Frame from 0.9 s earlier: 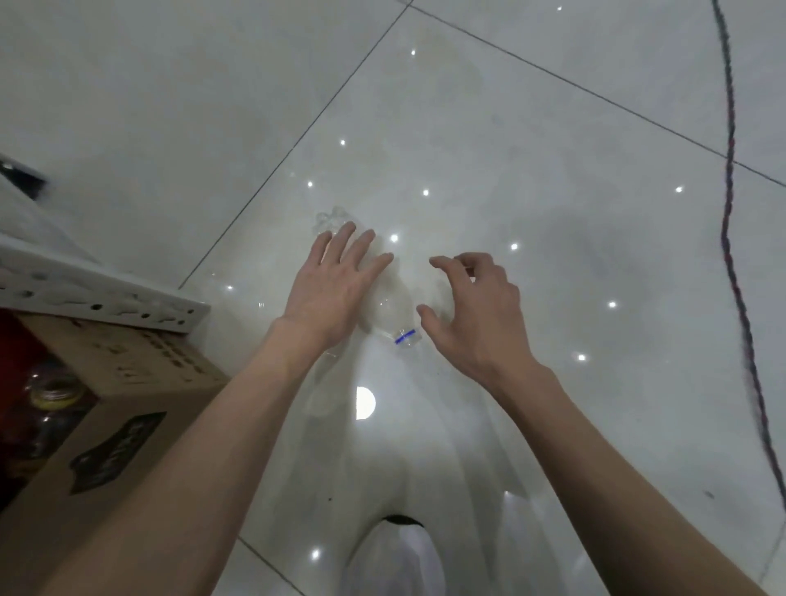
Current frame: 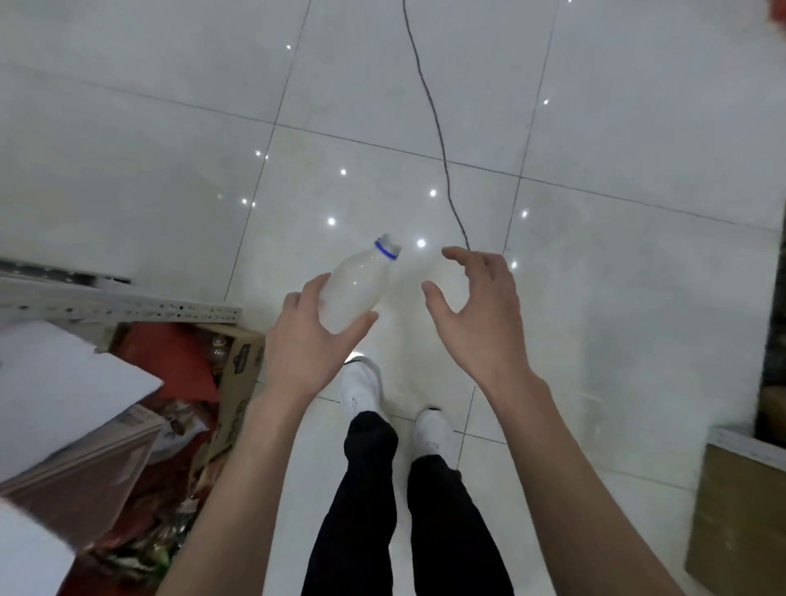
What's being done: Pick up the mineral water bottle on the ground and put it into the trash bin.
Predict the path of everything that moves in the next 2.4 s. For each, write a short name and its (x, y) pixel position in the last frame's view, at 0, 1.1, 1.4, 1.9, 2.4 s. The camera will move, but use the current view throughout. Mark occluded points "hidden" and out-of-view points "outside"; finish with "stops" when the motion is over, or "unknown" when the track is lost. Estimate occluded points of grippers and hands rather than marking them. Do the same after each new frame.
clear plastic bottle with blue neck ring: (351, 289) hidden hidden outside outside

